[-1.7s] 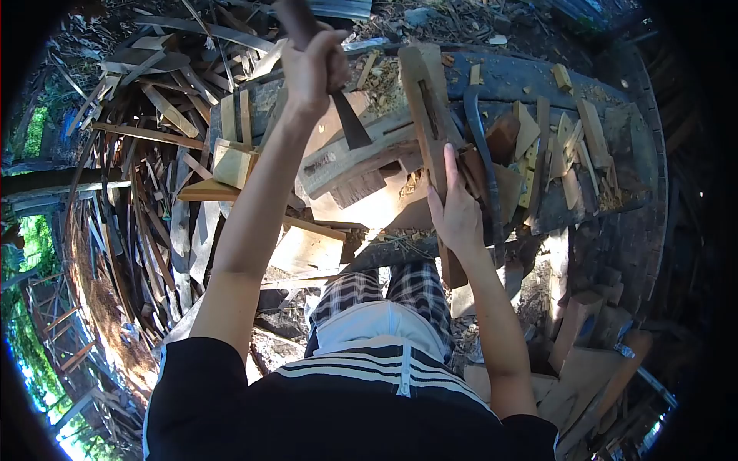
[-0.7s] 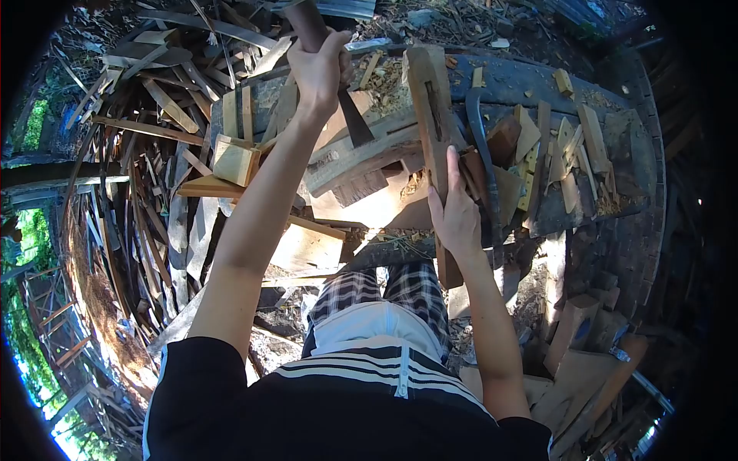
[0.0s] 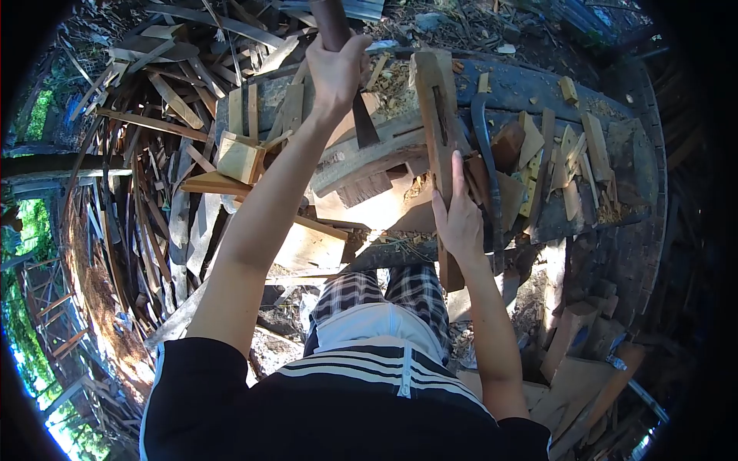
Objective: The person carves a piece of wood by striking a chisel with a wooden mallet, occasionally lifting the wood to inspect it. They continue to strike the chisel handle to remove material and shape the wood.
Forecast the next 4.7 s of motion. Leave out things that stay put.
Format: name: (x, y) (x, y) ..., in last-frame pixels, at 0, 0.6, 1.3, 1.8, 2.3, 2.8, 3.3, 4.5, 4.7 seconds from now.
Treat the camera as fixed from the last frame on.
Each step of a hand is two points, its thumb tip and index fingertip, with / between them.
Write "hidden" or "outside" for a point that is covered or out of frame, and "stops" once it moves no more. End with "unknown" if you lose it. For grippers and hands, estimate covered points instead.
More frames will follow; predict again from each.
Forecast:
wooden-handled chisel: (349, 78) (370, 71) (369, 77) (329, 85) (290, 104) (325, 87) (334, 84) (343, 80) (348, 76)
long brown slotted wooden beam: (444, 166) (510, 134) (470, 146) (435, 163) (436, 161) (434, 163) (435, 163) (455, 153) (507, 85)
left hand: (368, 39)/(356, 44) (397, 69)/(387, 64) (398, 69)/(388, 58) (324, 37)/(315, 50) (268, 68)/(268, 78) (324, 39)/(318, 54) (346, 41)/(337, 49) (367, 53)/(357, 62) (374, 63)/(362, 67)
right hand: (435, 194)/(462, 153) (573, 146)/outside (489, 170)/(494, 51) (435, 188)/(455, 143) (426, 192)/(449, 148) (425, 192)/(449, 149) (424, 191)/(448, 148) (452, 163)/(477, 102) (498, 98)/outside

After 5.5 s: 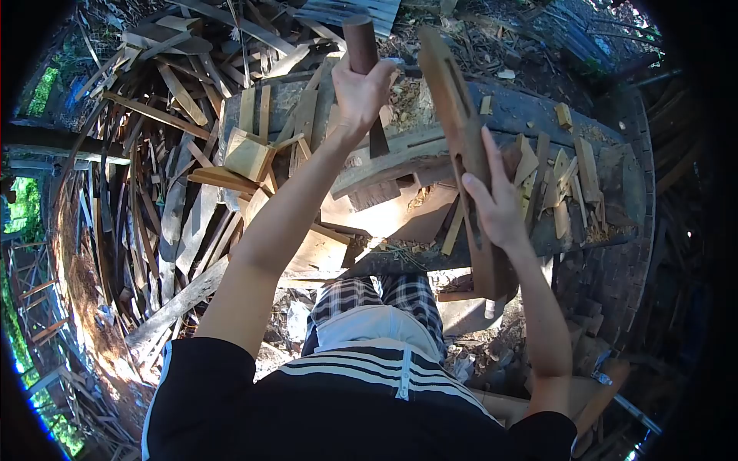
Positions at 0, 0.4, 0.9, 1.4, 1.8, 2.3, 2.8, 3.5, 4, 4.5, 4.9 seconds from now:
wooden-handled chisel: (369, 90) (384, 88) (374, 81) (381, 82) (379, 81) (381, 81) (383, 82) (383, 85) (379, 85) (383, 84) (386, 83)
long brown slotted wooden beam: (470, 161) (452, 172) (448, 170) (449, 170) (448, 170) (448, 171) (449, 170) (449, 171) (449, 171) (449, 170) (505, 125)
left hand: (393, 62)/(384, 69) (405, 63)/(397, 62) (385, 38)/(378, 47) (399, 46)/(389, 50) (398, 47)/(389, 50) (400, 47)/(390, 52) (402, 49)/(393, 53) (401, 51)/(392, 58) (392, 46)/(383, 54) (400, 51)/(389, 56) (408, 65)/(397, 69)
right hand: (471, 178)/(489, 131) (447, 197)/(470, 156) (444, 198)/(468, 160) (443, 198)/(467, 160) (442, 199)/(467, 161) (442, 198)/(468, 160) (442, 198)/(469, 160) (441, 199)/(467, 161) (441, 200)/(466, 162) (440, 199)/(465, 161) (506, 126)/(530, 70)

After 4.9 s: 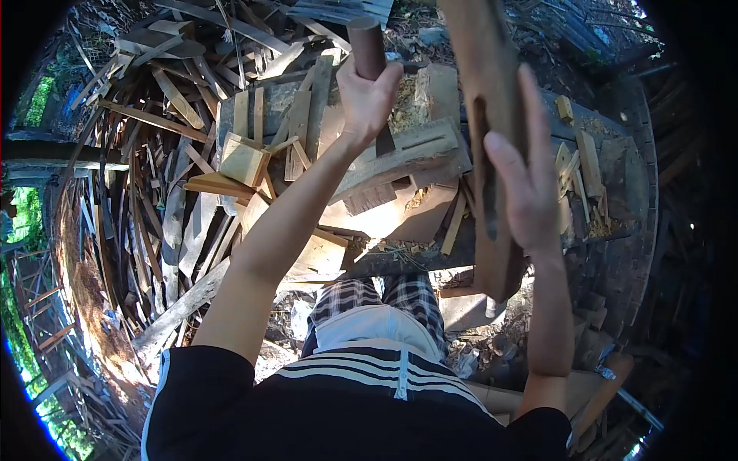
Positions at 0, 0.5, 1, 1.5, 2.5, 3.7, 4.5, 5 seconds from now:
wooden-handled chisel: (374, 86) (388, 85) (395, 85) (369, 87) (354, 93) (364, 90) (374, 83) (399, 98)
long brown slotted wooden beam: (498, 133) (569, 93) (489, 126) (459, 178) (450, 178) (455, 182) (485, 139) (545, 158)
left hand: (396, 67)/(385, 71) (411, 83)/(397, 81) (430, 80)/(415, 62) (385, 56)/(377, 60) (368, 51)/(356, 53) (387, 68)/(377, 72) (404, 86)/(391, 82) (421, 104)/(413, 73)
right hand: (499, 135)/(526, 71) (542, 111)/outside (503, 161)/(483, 65) (457, 195)/(476, 155) (442, 205)/(469, 166) (450, 203)/(472, 164) (499, 182)/(479, 82) (549, 199)/(553, 43)

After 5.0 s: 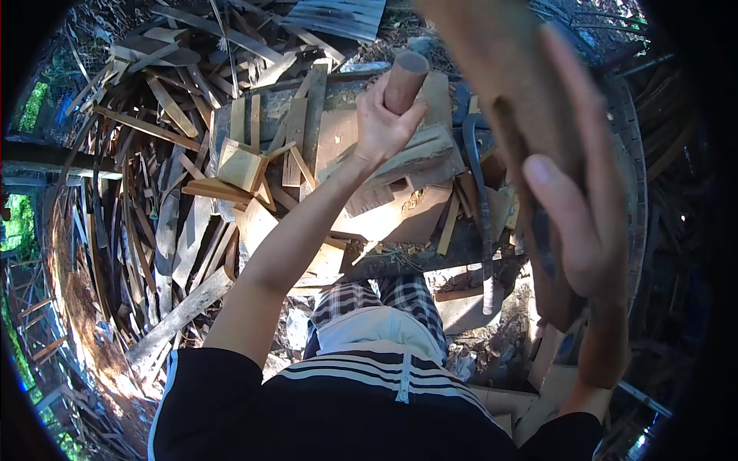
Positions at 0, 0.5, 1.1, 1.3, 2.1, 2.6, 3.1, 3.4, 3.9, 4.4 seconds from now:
wooden-handled chisel: (399, 99) (345, 96) (324, 94) (351, 185) (357, 151) (318, 111) (347, 126) (358, 146) (396, 196) (396, 196)
long brown slotted wooden beam: (536, 133) (467, 165) (447, 168) (455, 158) (458, 182) stops
grey mortised wood block: (400, 165) (400, 165) (400, 165) (386, 148) (400, 164) (389, 155) stops
left hand: (420, 104)/(411, 77) (353, 64)/(345, 70) (358, 87)/(352, 82) (390, 182)/(387, 148) (386, 164)/(405, 144) (270, 83)/(285, 70) (332, 95)/(318, 108) (340, 126)/(308, 128) (415, 188)/(408, 178) (413, 181)/(409, 176)
right hand: (543, 166)/(538, 43) (472, 182)/(484, 139) (452, 201)/(464, 164) (468, 190)/(470, 157) (465, 211)/(472, 176) (464, 212)/(476, 172) (466, 215)/(475, 175) (464, 214)/(474, 178) (461, 218)/(472, 180) (459, 218)/(471, 180)

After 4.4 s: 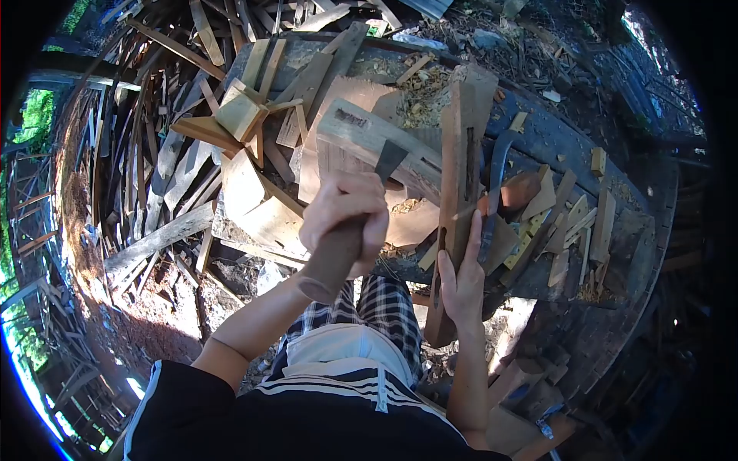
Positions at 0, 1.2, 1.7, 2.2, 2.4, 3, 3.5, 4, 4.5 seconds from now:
wooden-handled chisel: (353, 219) (367, 229) (388, 190) (390, 192) (398, 185) (342, 214) (261, 151) (414, 61) (419, 63)
long brown slotted wooden beam: (458, 211) (458, 214) (615, 322) (444, 308) (432, 316) (456, 229) (455, 224) (453, 222) (452, 219)
left hand: (386, 205)/(378, 200) (408, 200)/(406, 194) (419, 175)/(417, 162) (430, 188)/(427, 166) (436, 197)/(442, 168) (373, 217)/(354, 207) (187, 123)/(203, 121) (450, 12)/(427, 23) (453, 22)/(428, 33)
right hand: (445, 253)/(478, 214) (443, 252)/(480, 214) (435, 397)/(548, 422) (414, 376)/(479, 350) (407, 387)/(465, 389) (444, 264)/(481, 227) (441, 267)/(479, 229) (440, 265)/(476, 229) (438, 265)/(472, 228)

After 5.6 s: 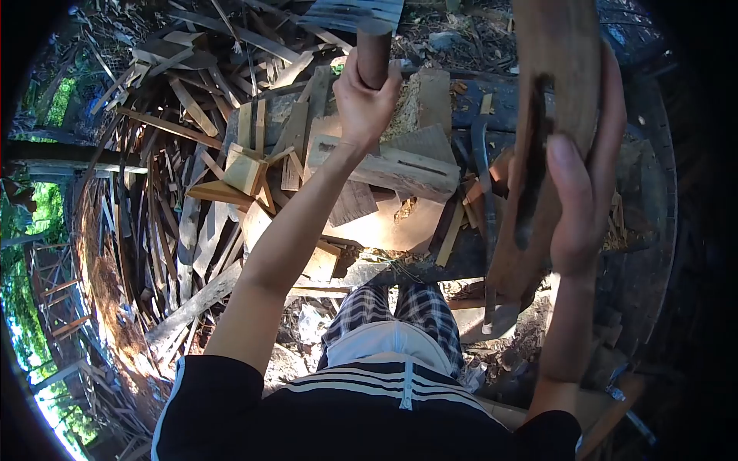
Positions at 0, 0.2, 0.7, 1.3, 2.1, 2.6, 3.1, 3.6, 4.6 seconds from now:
wooden-handled chisel: (372, 78) (368, 74) (371, 83) (361, 81) (377, 83) (393, 85) (396, 86) (401, 78) (426, 89)
long brown slotted wooden beam: (559, 109) (493, 108) (565, 87) (468, 186) (444, 195) (446, 192) (446, 193) (446, 196) (513, 145)
left hand: (397, 67)/(380, 63) (398, 64)/(380, 57) (398, 74)/(380, 71) (387, 50)/(371, 54) (389, 24)/(384, 49) (415, 41)/(408, 61) (420, 42)/(411, 60) (431, 58)/(412, 63) (452, 89)/(435, 76)
right hand: (551, 134)/(574, 50) (495, 128)/(486, 39) (519, 73)/outside (467, 200)/(481, 152) (446, 232)/(465, 187) (445, 231)/(466, 186) (445, 232)/(466, 187) (444, 232)/(464, 187) (541, 175)/(543, 86)

